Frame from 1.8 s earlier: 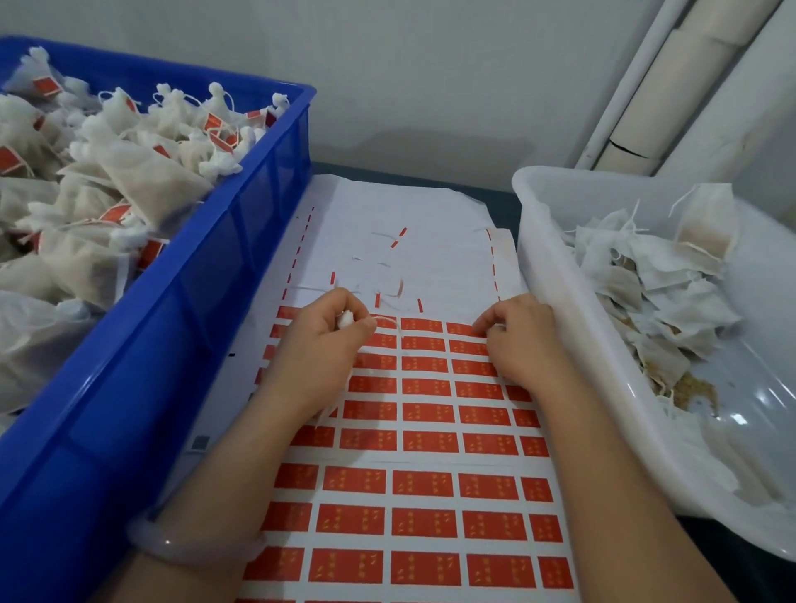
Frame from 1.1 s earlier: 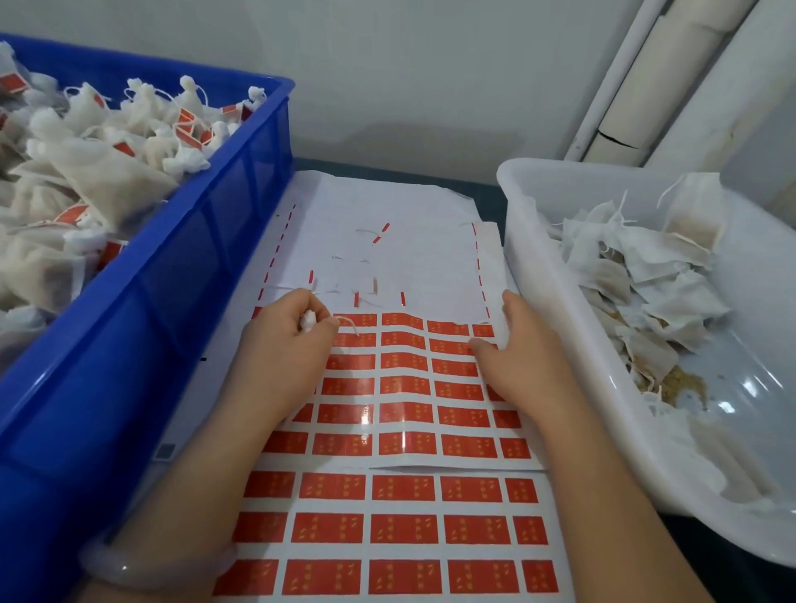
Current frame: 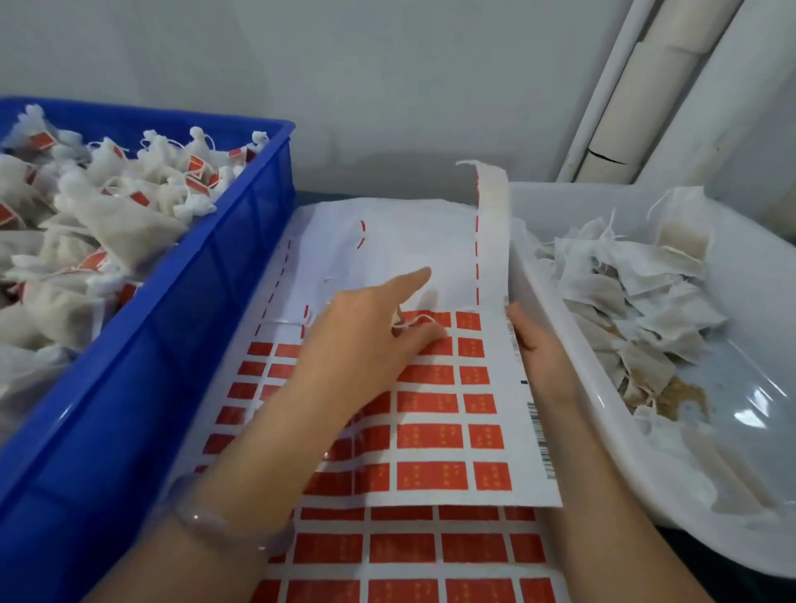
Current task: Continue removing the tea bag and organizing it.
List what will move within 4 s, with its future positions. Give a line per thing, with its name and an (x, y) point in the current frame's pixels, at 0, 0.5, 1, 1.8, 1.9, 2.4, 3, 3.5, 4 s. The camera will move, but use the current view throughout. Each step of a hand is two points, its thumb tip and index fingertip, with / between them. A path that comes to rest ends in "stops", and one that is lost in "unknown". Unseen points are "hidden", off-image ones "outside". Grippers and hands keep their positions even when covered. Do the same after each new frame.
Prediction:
sheet of red labels: (379, 326) (375, 331) (369, 347) (367, 350) (370, 350) (364, 345) (355, 349) (358, 346) (362, 346)
white drawstring tea bag: (400, 323) (402, 344) (418, 372) (414, 377) (414, 377) (417, 377) hidden hidden hidden
red sticker label: (427, 318) (441, 330) (443, 364) stops
left hand: (447, 320)/(433, 258) (445, 328)/(438, 304) (450, 367)/(436, 339) (445, 373)/(431, 346) (446, 372)/(430, 347) (448, 373)/(432, 349) (447, 370)/(431, 347) (442, 372)/(414, 350) (435, 379)/(401, 340)
right hand: (493, 297)/(455, 319) (503, 297)/(466, 320) (457, 358)/(458, 322) (448, 346)/(454, 352) (456, 343)/(459, 354) (477, 291)/(477, 300) (512, 343)/(511, 336) (458, 357)/(456, 336) (432, 366)/(475, 328)

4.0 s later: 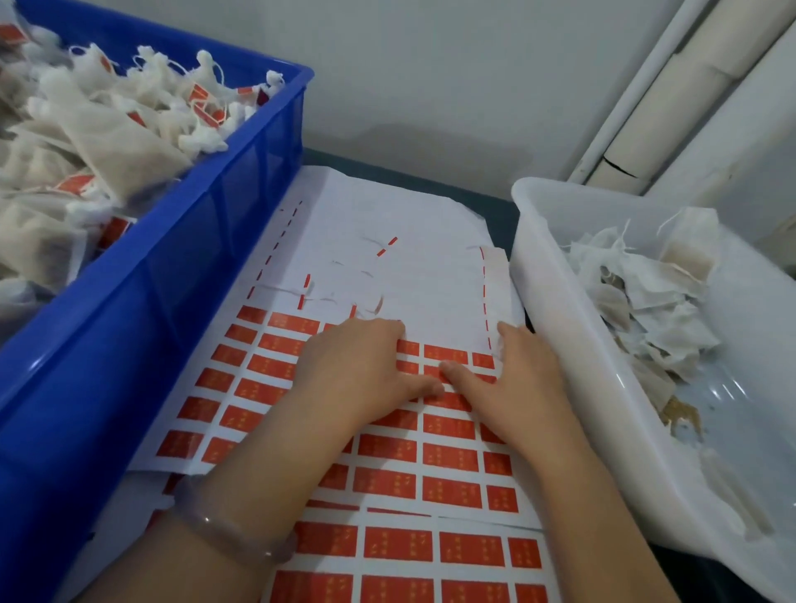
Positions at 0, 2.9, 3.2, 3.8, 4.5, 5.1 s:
red sticker label: (445, 354) hidden (445, 322) (458, 342) (458, 342) (448, 343)
left hand: (441, 370)/(406, 324) (444, 333)/(428, 305) (430, 317)/(422, 305) (431, 312)/(433, 313) (419, 324)/(418, 323) (421, 338)/(416, 325)

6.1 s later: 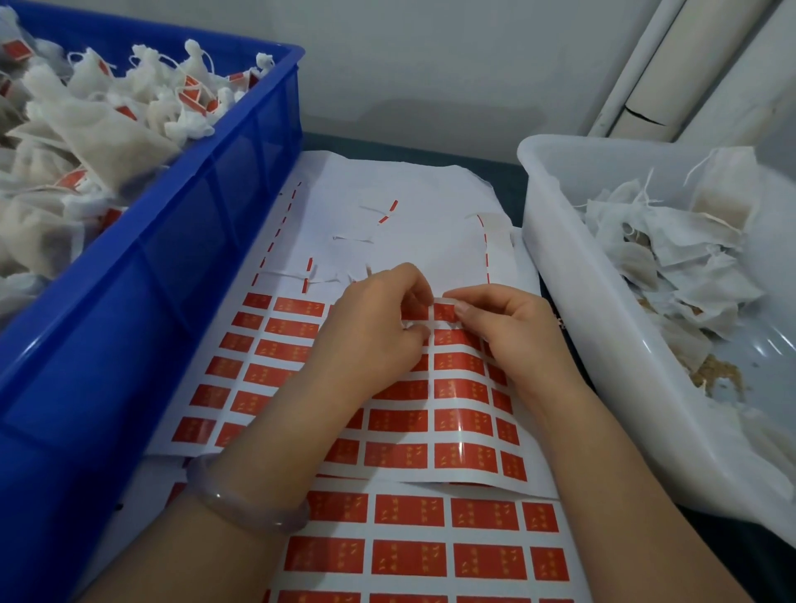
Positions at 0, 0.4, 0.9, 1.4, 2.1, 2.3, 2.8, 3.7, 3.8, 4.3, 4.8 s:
white drawstring tea bag: hidden hidden hidden (325, 362) (325, 353) (337, 332) (398, 328) (400, 355) (404, 357) (397, 351) (382, 366)
red sticker label: (446, 312) (443, 311) (449, 310) (404, 294) (429, 221) (434, 247) (446, 212) (481, 211) (481, 214) (480, 239) (478, 240)
left hand: (429, 318)/(435, 298) (445, 317)/(437, 301) (461, 301)/(429, 294) (402, 289)/(395, 300) (424, 261)/(422, 287) (381, 272)/(403, 269) (405, 266)/(412, 243) (429, 299)/(434, 307) (428, 304)/(430, 313) (420, 294)/(405, 273) (400, 291)/(437, 283)
right hand: (453, 296)/(444, 291) (448, 295)/(441, 289) (453, 296)/(443, 287) (462, 288)/(460, 265) (478, 226)/(461, 223) (465, 251)/(454, 255) (446, 276)/(454, 223) (473, 277)/(479, 234) (478, 276)/(483, 234) (491, 255)/(528, 227) (497, 260)/(487, 252)

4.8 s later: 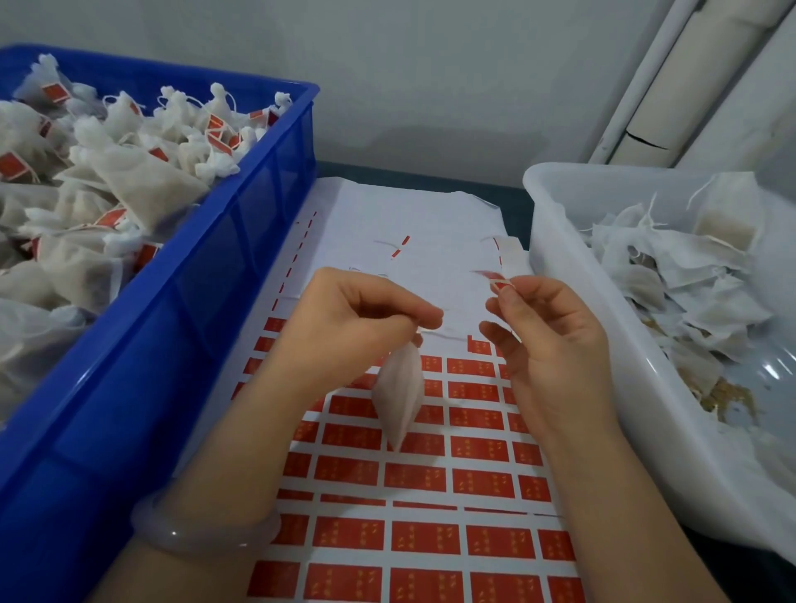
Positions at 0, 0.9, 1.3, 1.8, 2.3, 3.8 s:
white drawstring tea bag: (398, 392) (437, 406) (437, 409) (437, 409) (443, 393) (446, 393)
red sticker label: (493, 279) (452, 315) (447, 320) (447, 321) (451, 303) (459, 305)
left hand: (414, 318)/(450, 312) (457, 342)/(477, 288) (461, 345)/(481, 292) (461, 342)/(483, 288) (451, 290)/(438, 285) (452, 303)/(458, 281)
right hand: (507, 289)/(498, 281) (457, 314)/(478, 292) (450, 317)/(475, 294) (447, 316)/(472, 289) (473, 308)/(463, 293) (474, 299)/(470, 288)

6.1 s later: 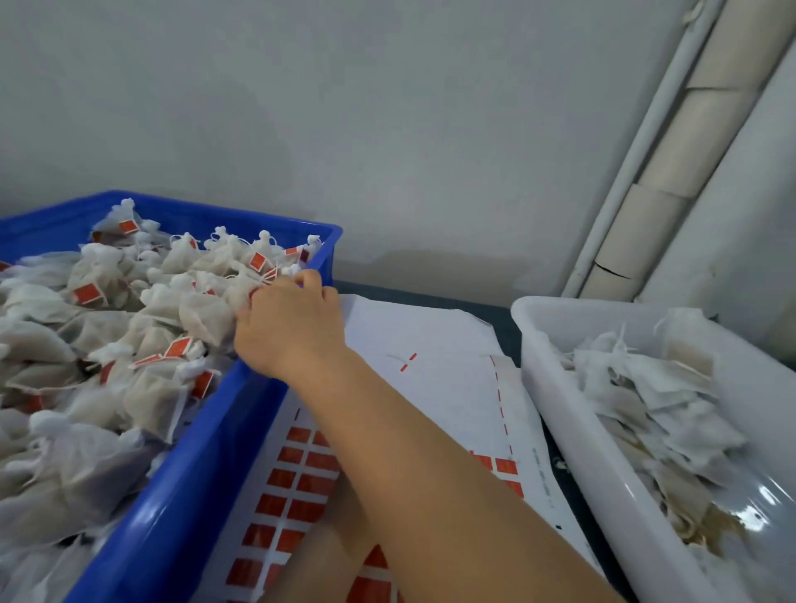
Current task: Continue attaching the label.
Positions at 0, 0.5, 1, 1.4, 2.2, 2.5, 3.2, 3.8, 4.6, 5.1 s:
white drawstring tea bag: hidden hidden hidden hidden (577, 380) (596, 390) (609, 335) (397, 440) (400, 458) (400, 479)
right hand: (245, 313)/(260, 317) (525, 326)/(517, 324) (602, 462)/(599, 431) (593, 396)/(609, 389) (573, 376)/(562, 382) (597, 377)/(595, 377) (624, 293)/(629, 282) (407, 377)/(412, 367) (434, 419)/(430, 422) (451, 417)/(449, 407)

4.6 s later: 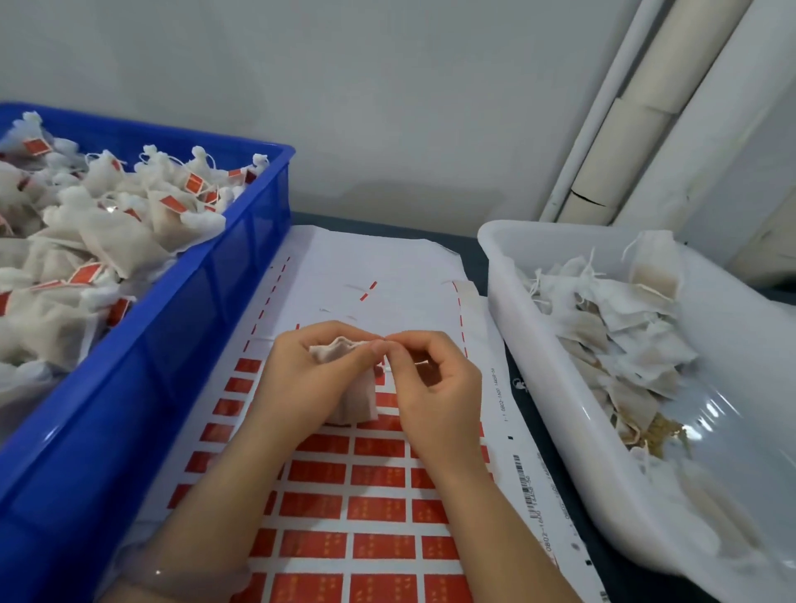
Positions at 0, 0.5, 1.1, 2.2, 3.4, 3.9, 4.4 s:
white drawstring tea bag: (348, 380) (352, 401) (354, 393) (390, 394) (368, 403) (374, 416) (359, 408)
left hand: (385, 341)/(384, 339) (359, 339)/(367, 359) (383, 346)/(386, 359) (372, 367)/(383, 370) (373, 353)/(387, 356) (383, 379)/(390, 391) (369, 350)/(381, 370)
right hand: (384, 341)/(379, 343) (406, 340)/(404, 330) (388, 333)/(383, 352) (380, 352)/(382, 367) (382, 348)/(376, 360) (379, 352)/(376, 364) (382, 346)/(348, 349)

